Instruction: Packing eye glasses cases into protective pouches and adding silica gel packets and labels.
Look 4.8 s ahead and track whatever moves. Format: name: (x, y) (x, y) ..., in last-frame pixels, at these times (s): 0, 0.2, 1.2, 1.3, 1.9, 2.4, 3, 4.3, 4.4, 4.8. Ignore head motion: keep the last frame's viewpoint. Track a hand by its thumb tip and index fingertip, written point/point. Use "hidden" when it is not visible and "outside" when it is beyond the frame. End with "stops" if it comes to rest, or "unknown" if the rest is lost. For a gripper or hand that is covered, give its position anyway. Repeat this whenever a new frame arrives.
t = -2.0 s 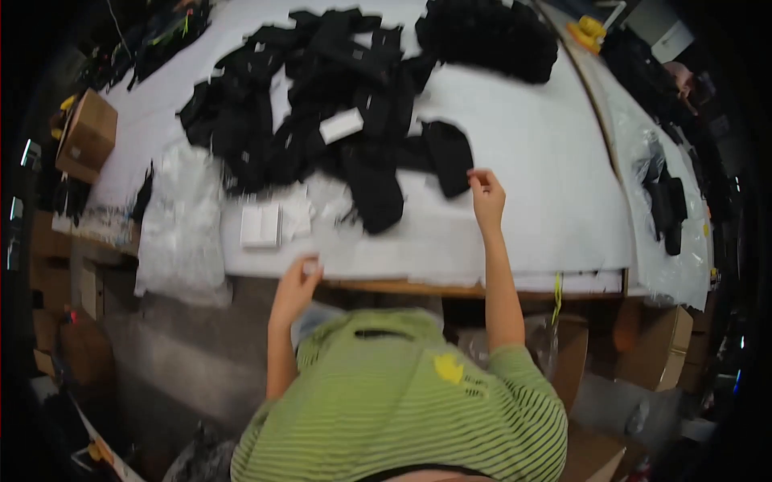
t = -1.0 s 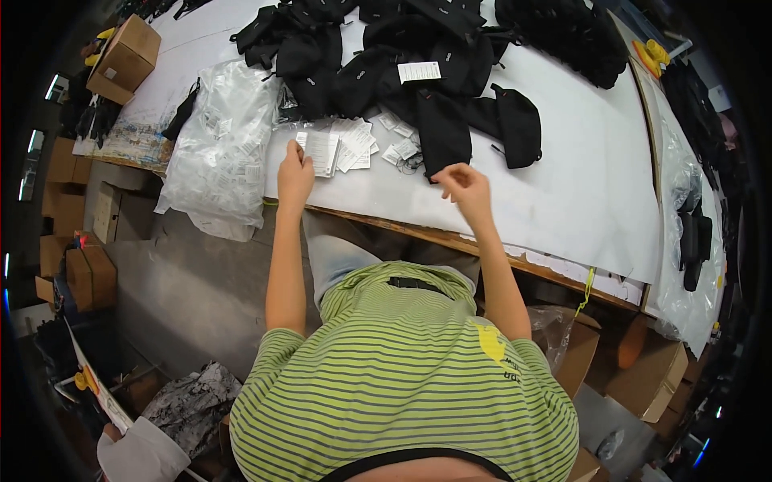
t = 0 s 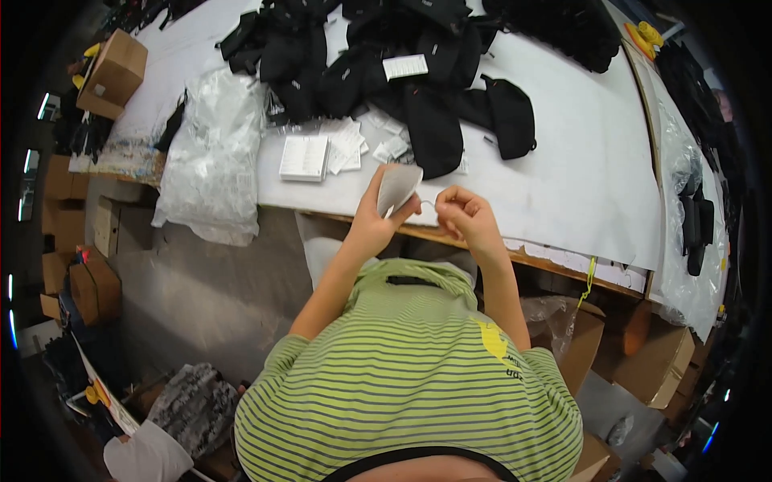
black zippered pouch: (434, 133) (434, 133) (434, 133) (434, 133) (434, 133) (434, 133) (434, 133) (422, 197) (426, 202) (430, 214)
black and white hang tag cards: (398, 188) (410, 198) (406, 182) (398, 181) (406, 196) (403, 231) (424, 199) (482, 200) stops
thin black tag string: (429, 202) (434, 205) hidden hidden (433, 178) (426, 201) (437, 187) hidden hidden hidden
left hand: (419, 203)/(411, 179) (421, 210)/(417, 185) (428, 189)/(416, 166) (421, 185)/(409, 169) (417, 196)/(414, 189) (404, 206)/(405, 212) (422, 155)/(416, 155) (407, 206)/(399, 199) (414, 208)/(406, 198) (419, 230)/(410, 214)
right hand: (438, 203)/(434, 201) (423, 211)/(422, 204) (435, 193)/(439, 194) (431, 185)/(436, 186) (435, 187)/(440, 186) (434, 200)/(437, 196) (444, 198)/(441, 202) (450, 191)/(447, 165) (454, 187)/(453, 162) (485, 186)/(452, 179)

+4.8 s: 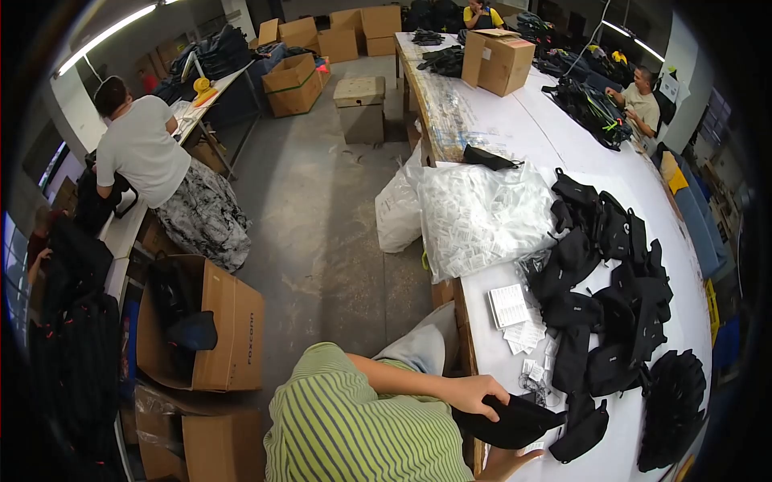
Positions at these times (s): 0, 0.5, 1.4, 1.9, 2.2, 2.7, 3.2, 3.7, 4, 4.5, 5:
black zippered pouch: (511, 423) (489, 446) (490, 459) (488, 460) (503, 435) (468, 429) (486, 422) (540, 396) (531, 385) (515, 424) (532, 393)
black and white hang tag cards: (534, 449) (534, 449) (534, 449) (534, 449) (544, 435) (537, 449) stops
left hand: (494, 420)/(500, 408) (471, 445)/(485, 438) (471, 454)/(484, 448) (470, 455)/(487, 449) (480, 431)/(493, 425) (466, 426)/(473, 422) (533, 364)/(537, 354) (543, 375)/(551, 356) (538, 374)/(541, 373) (531, 426)/(531, 420) (552, 379)/(550, 389)
right hand: (532, 444)/(525, 419) (569, 455)/(564, 434) (555, 464)/(542, 461) (548, 466)/(535, 463) (537, 445)/(531, 455) (468, 447)/(476, 445) (481, 453)/(488, 453) (526, 431)/(533, 429) (534, 427)/(529, 434) (564, 431)/(568, 425) (513, 432)/(515, 434)

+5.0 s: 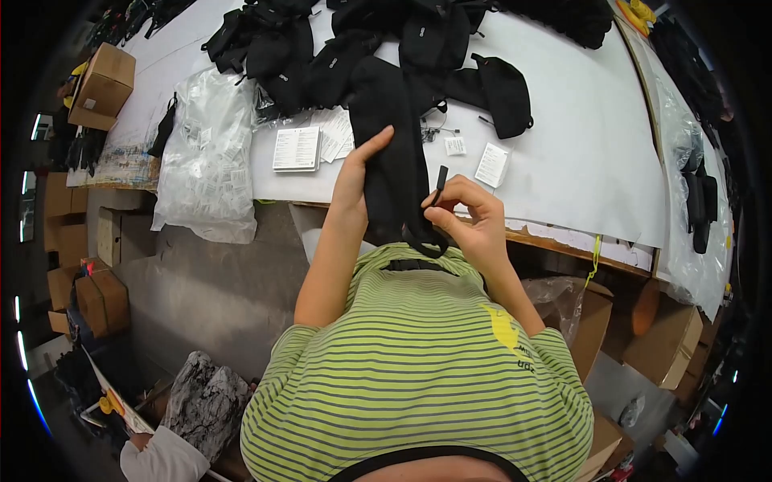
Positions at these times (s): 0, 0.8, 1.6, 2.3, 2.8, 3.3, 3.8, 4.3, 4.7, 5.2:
black zippered pouch: (392, 163) (428, 169) (563, 145) (557, 159) stops
black and white hang tag cards: (492, 165) (492, 165) (492, 165) (473, 161) (455, 160) (447, 162) (446, 195) (438, 216) (447, 210) (451, 208)
thin black tag string: (490, 197) (490, 197) (490, 197) (491, 185) (475, 163) (454, 136) (453, 181) (452, 193) (450, 183) (458, 188)
left hand: (385, 131)/(401, 135) (377, 169)/(355, 126) (302, 147)/(284, 136) (297, 146)/(260, 138) (436, 179)/(425, 160) (441, 176)/(438, 168) (421, 169)/(429, 160) (436, 196)/(436, 195) (428, 176)/(430, 180) (446, 191)/(447, 191)
right hand: (427, 212)/(434, 208) (459, 182)/(454, 146) (567, 182)/(574, 158) (491, 158)/(503, 156) (467, 154)/(484, 150) (460, 159)/(466, 160) (460, 194)/(460, 190) (450, 205)/(449, 203) (458, 201)/(459, 197) (460, 197)/(465, 196)

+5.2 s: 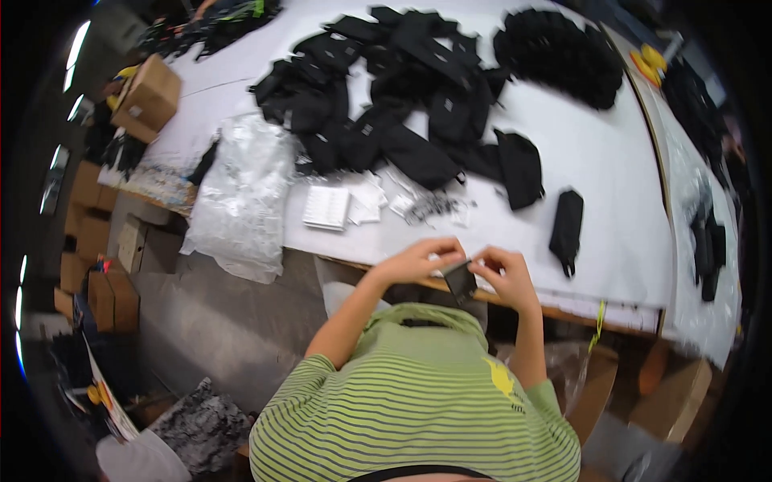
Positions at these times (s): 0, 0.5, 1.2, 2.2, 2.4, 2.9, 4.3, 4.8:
black zippered pouch: (419, 158) (419, 158) (414, 159) (417, 217) (415, 221) (415, 216) stops
black and white hang tag cards: (460, 278) (458, 248) (477, 278) (433, 273) (434, 270) (437, 258) (448, 244) (453, 244)
thin black tag string: (468, 260) (459, 241) (487, 256) (431, 251) (430, 254) (437, 245) (449, 252) (444, 251)
left hand: (459, 261)/(459, 261) (458, 247)/(455, 249) (453, 187)/(454, 177) (425, 251)/(423, 245) (424, 255)/(425, 248) (413, 242)/(412, 241) (445, 257)/(440, 257) (445, 256)/(440, 252)
right hand: (471, 268)/(475, 266) (473, 250)/(472, 251) (489, 262)/(488, 263) (437, 259)/(438, 254) (435, 261)/(436, 253) (441, 257)/(444, 251) (451, 244)/(453, 252) (449, 246)/(450, 257)

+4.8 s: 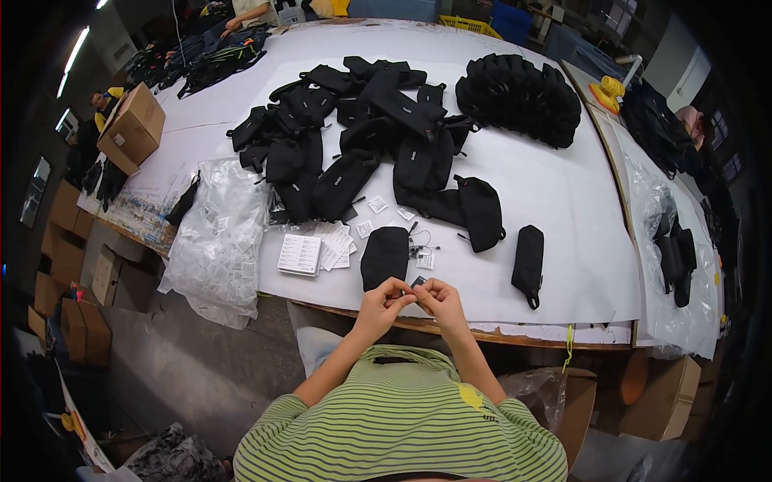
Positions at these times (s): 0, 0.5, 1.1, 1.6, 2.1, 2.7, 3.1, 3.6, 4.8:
black zippered pouch: (385, 258) (386, 268) (397, 281) (402, 293) (401, 291) (400, 298) (390, 331) (395, 355) (410, 347)
black and white hang tag cards: (419, 283) hidden hidden hidden hidden hidden (437, 319) (523, 295) hidden
thin black tag string: (411, 290) hidden hidden hidden hidden hidden hidden (472, 312) hidden
left hand: (412, 295)/(407, 292) (431, 334)/(426, 328) (391, 288)/(399, 273) (392, 300)/(396, 290) (391, 296)/(392, 281) (391, 301)/(391, 293) (383, 336)/(381, 326) (379, 361)/(376, 353) (393, 341)/(396, 332)
right hand: (416, 286)/(417, 296) (400, 292)/(406, 287) (432, 298)/(427, 290) (432, 300)/(427, 294) (425, 299)/(419, 292) (424, 305)/(419, 294) (432, 340)/(436, 310) (511, 301)/(513, 298) (416, 352)/(427, 345)

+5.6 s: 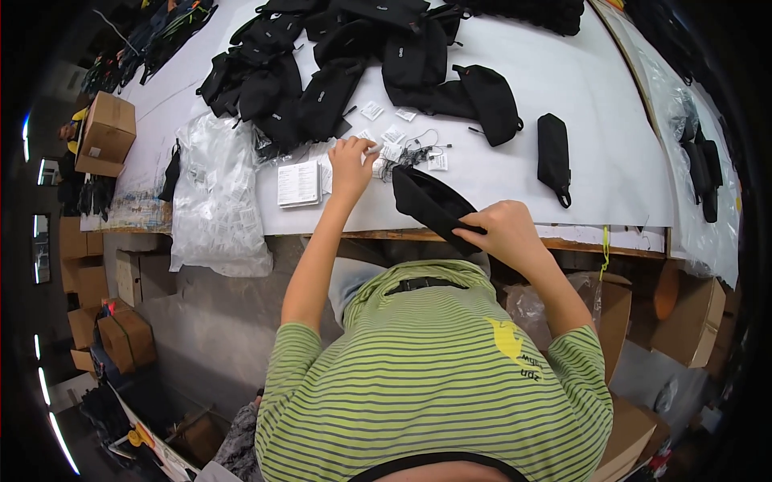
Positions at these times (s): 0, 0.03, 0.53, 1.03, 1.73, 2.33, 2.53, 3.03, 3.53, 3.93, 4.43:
black zippered pouch: (437, 207) (437, 206) (425, 197) (377, 173) (429, 214) (400, 198) (367, 182) (396, 178) (410, 198) (421, 231) (521, 155)
small white silica gel packet: (373, 151) (375, 144) (411, 164) hidden hidden hidden hidden hidden hidden hidden hidden
left hand: (376, 158)/(373, 148) (381, 155)/(378, 146) (417, 176)/(410, 168) (373, 176)/(386, 156) (430, 200)/(429, 184) (382, 169)/(407, 171) (343, 152)/(373, 155) (364, 172)/(376, 164) (365, 201)/(360, 162) (378, 217)/(385, 204) (308, 180)/(297, 170)
right hand: (462, 234)/(470, 224) (463, 231)/(471, 221) (452, 214)/(463, 208) (424, 201)/(428, 185) (469, 152)/(466, 129) (432, 193)/(436, 182) (415, 244)/(413, 232) (441, 211)/(412, 182) (464, 195)/(446, 151) (481, 230)/(465, 205) (552, 196)/(555, 164)

